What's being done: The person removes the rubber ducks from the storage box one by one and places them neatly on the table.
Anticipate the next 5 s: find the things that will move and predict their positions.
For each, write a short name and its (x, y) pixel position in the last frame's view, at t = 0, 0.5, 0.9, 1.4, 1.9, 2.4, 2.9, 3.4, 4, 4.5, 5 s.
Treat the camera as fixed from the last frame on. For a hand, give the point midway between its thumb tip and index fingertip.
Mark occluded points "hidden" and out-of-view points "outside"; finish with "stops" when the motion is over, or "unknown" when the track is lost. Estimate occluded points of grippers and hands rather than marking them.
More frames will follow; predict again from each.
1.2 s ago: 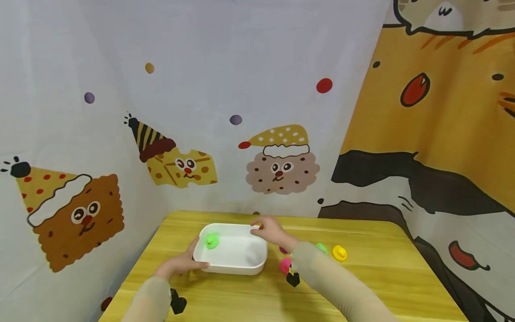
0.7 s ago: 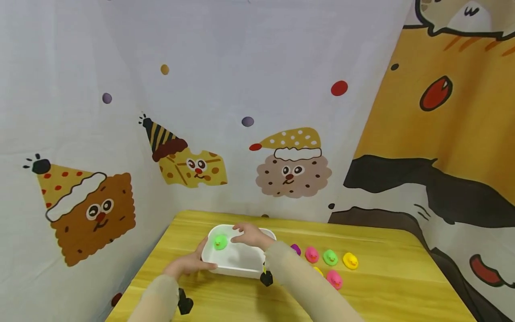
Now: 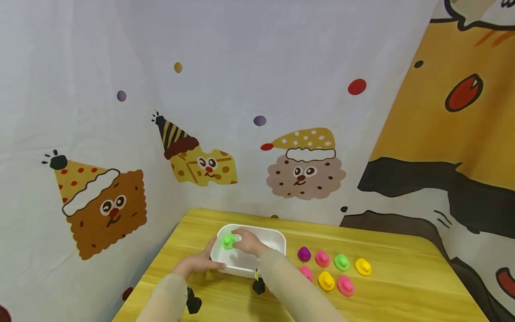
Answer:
green rubber duck: (229, 241) (229, 241) (229, 243) (228, 245) (231, 247) (232, 249) (233, 249) (237, 250) (252, 244) (274, 238) (303, 238)
right hand: (233, 240) (229, 244) (229, 246) (228, 246) (230, 251) (232, 254) (232, 254) (235, 254) (249, 247) (272, 240) (302, 241)

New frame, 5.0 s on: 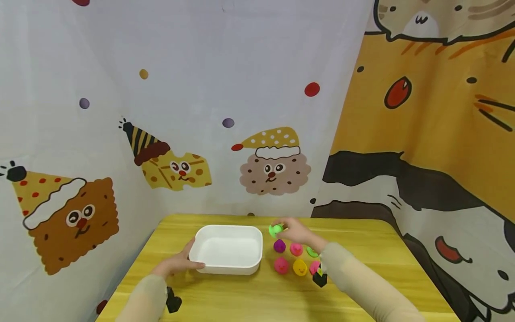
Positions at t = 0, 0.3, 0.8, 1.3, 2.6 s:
green rubber duck: (275, 230) (291, 230) (311, 236) (325, 247) (335, 268)
right hand: (274, 232) (290, 233) (310, 238) (324, 250) (336, 270)

